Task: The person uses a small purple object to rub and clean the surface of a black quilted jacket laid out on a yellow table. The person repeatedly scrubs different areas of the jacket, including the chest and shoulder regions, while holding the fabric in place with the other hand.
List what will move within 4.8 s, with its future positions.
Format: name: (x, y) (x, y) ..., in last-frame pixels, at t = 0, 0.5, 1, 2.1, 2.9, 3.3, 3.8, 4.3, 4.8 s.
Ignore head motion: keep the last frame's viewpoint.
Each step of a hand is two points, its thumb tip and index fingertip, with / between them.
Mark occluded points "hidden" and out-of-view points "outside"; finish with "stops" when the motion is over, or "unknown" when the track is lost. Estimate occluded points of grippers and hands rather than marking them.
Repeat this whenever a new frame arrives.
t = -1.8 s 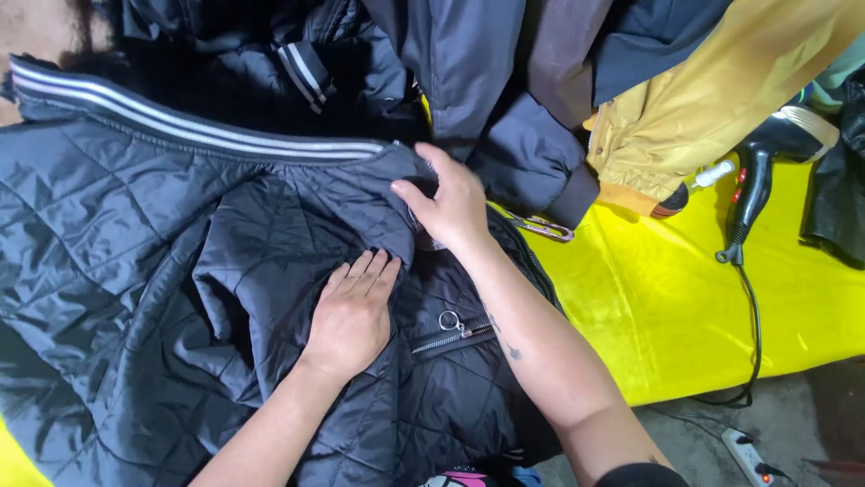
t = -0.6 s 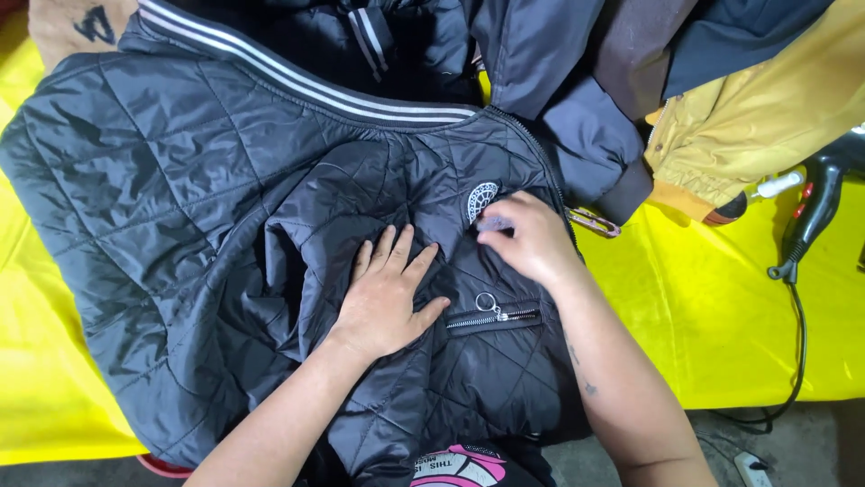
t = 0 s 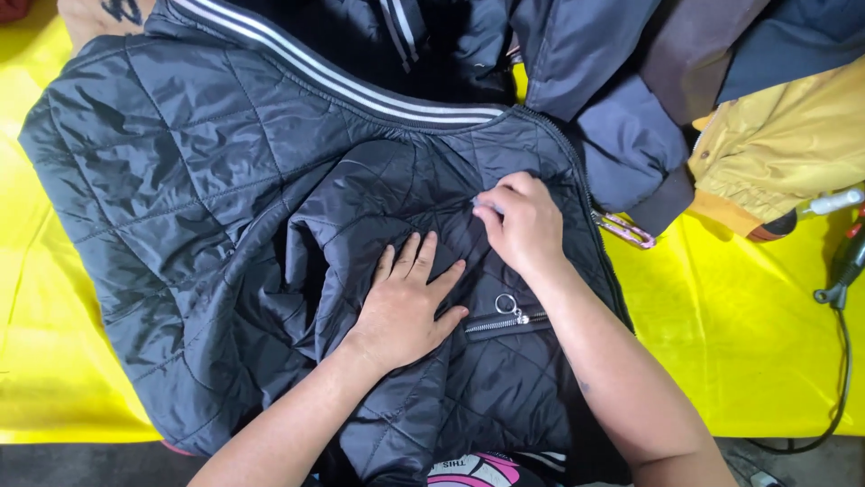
black quilted jacket: (331, 243) (330, 240) (331, 236) (313, 237) (324, 230) (312, 237) (323, 251) (322, 252) (321, 244)
small purple cloth: (487, 204) (493, 202) (492, 202) (498, 186) (799, 205) (805, 205) (814, 204) (422, 216) (379, 243)
left hand: (462, 310)/(460, 267) (453, 309)/(450, 278) (390, 241)/(370, 193) (376, 286)/(308, 192) (362, 277)/(297, 194) (367, 281)/(301, 199) (345, 255)/(321, 208) (382, 278)/(335, 205) (377, 273)/(335, 203)
right hand: (478, 207)/(484, 201) (478, 205)/(483, 194) (479, 207)/(482, 188) (491, 193)/(493, 174) (793, 205)/(794, 199) (754, 217)/(777, 214) (807, 203)/(818, 201) (419, 232)/(424, 188) (371, 249)/(368, 248)

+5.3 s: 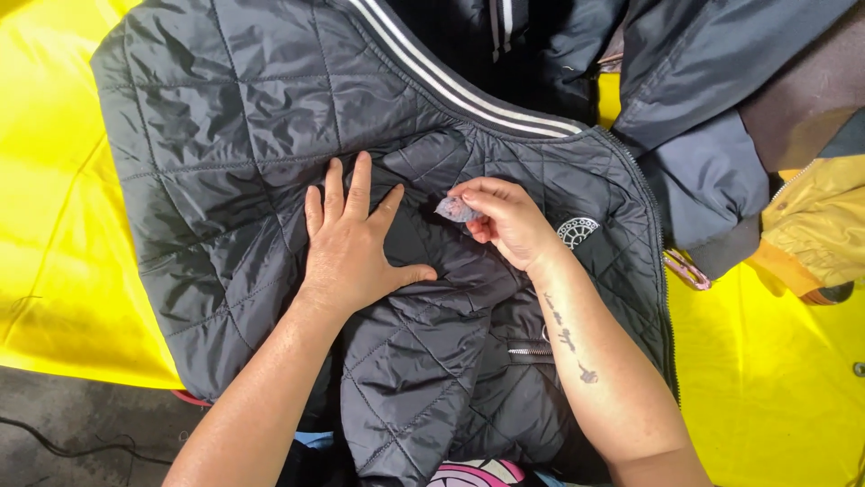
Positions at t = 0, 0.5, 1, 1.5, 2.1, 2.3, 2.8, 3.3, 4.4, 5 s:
small purple cloth: (456, 208) (450, 210) (459, 186) (431, 238) (432, 243) (441, 234) (431, 254) (424, 253) (442, 257) (442, 255)
left hand: (439, 279)/(397, 192) (397, 218)/(358, 162) (415, 198)/(400, 152) (405, 182)/(405, 172) (414, 186)/(411, 182) (412, 182)/(410, 178) (408, 186)/(411, 179) (407, 188)/(410, 175) (412, 185)/(414, 178) (409, 182)/(408, 188)
right hand: (467, 196)/(455, 193) (457, 198)/(451, 191) (465, 183)/(467, 171) (418, 244)/(411, 228) (417, 249)/(415, 238) (423, 237)/(420, 232) (419, 264)/(417, 261) (411, 263)/(406, 259) (423, 270)/(423, 261) (423, 268)/(422, 263)

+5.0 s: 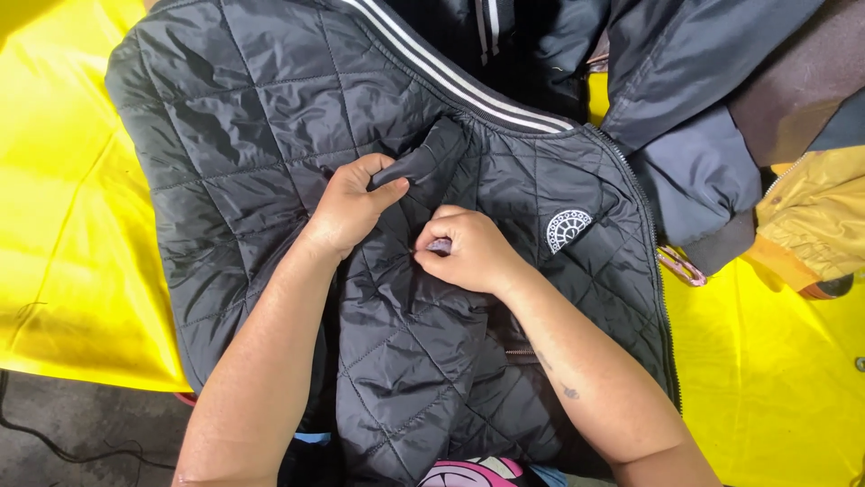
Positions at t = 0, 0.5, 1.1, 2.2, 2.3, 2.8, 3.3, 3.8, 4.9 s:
small purple cloth: (438, 245) (437, 240) (438, 251) outside outside outside outside outside (429, 251)
right hand: (420, 257)/(419, 253) (418, 249)/(421, 240) (420, 267)/(419, 263) outside (864, 271)/outside (826, 267)/(826, 266) (802, 276)/(818, 262) outside (416, 258)/(414, 249)

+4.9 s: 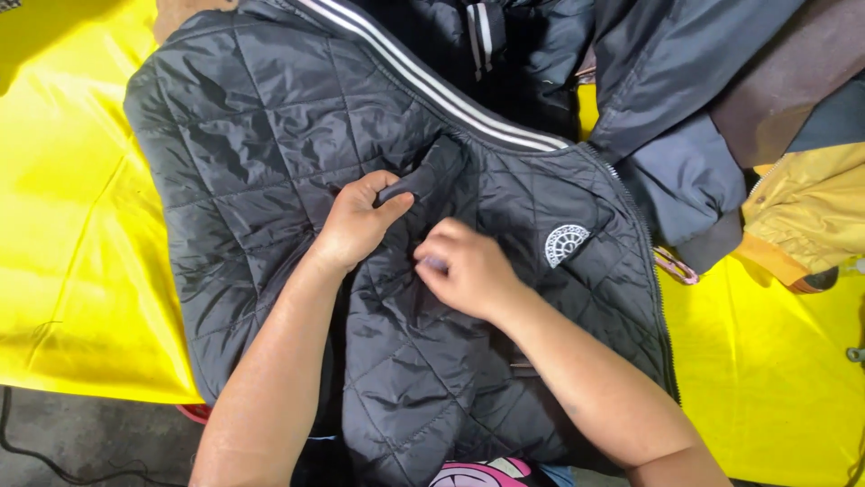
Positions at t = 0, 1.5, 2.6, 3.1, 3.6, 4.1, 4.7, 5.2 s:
small purple cloth: (432, 262) (450, 253) (441, 243) (481, 223) (476, 228) (459, 239) (484, 216) (453, 214)
left hand: (405, 189)/(405, 197) (434, 271)/(426, 196) (433, 251)/(442, 219) (416, 221)/(410, 187) (416, 220)/(411, 192) (410, 214)/(410, 192) (400, 203)/(410, 187) (400, 203)/(409, 190)
right hand: (420, 269)/(418, 260) (435, 258)/(436, 245) (448, 249)/(442, 236) (467, 231)/(473, 215) (466, 233)/(469, 229) (449, 242)/(450, 238) (473, 218)/(472, 207) (452, 224)/(448, 213)

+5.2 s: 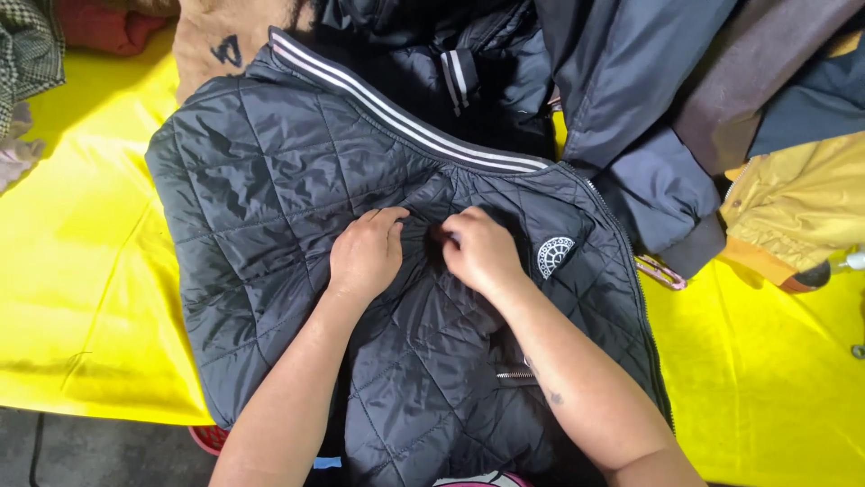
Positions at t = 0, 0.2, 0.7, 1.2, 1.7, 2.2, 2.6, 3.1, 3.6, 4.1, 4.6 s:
small purple cloth: (447, 234) (430, 265) (448, 249) (457, 245) (456, 250) (465, 243) (478, 237) (480, 233) (461, 246) (449, 257) (442, 264)
right hand: (447, 244)/(443, 233) (423, 271)/(413, 256) (439, 253)/(435, 239) (447, 249)/(445, 238) (443, 254)/(442, 243) (450, 246)/(451, 234) (469, 239)/(467, 231) (471, 237)/(470, 226) (447, 252)/(450, 240) (441, 264)/(441, 254) (434, 270)/(436, 259)

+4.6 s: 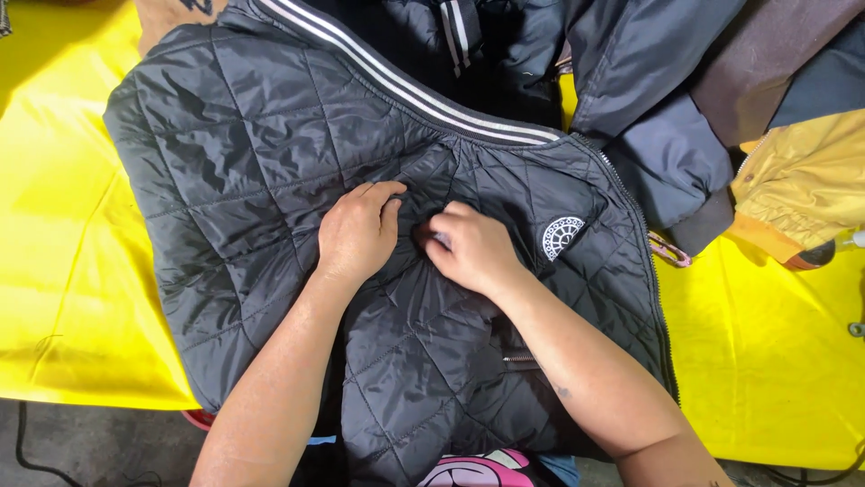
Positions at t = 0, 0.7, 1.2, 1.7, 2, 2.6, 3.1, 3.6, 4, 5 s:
black quilted jacket: (381, 246) (385, 242) (394, 243) (394, 244) (395, 245) (404, 248) (402, 247) stops
small purple cloth: (438, 238) (466, 194) (466, 193) (446, 211) (459, 191) (446, 225) (457, 221) (457, 219) (447, 234) (443, 229)
left hand: (393, 202)/(400, 189) (412, 222)/(406, 192) (408, 218)/(406, 188) stops
right hand: (430, 245)/(431, 234) (457, 196)/(456, 183) (455, 196)/(457, 182) (432, 219)/(434, 205) (445, 197)/(449, 181) (433, 233)/(435, 218) (440, 229)/(448, 222) (440, 228)/(447, 217) (432, 245)/(438, 235) (431, 234)/(431, 225)

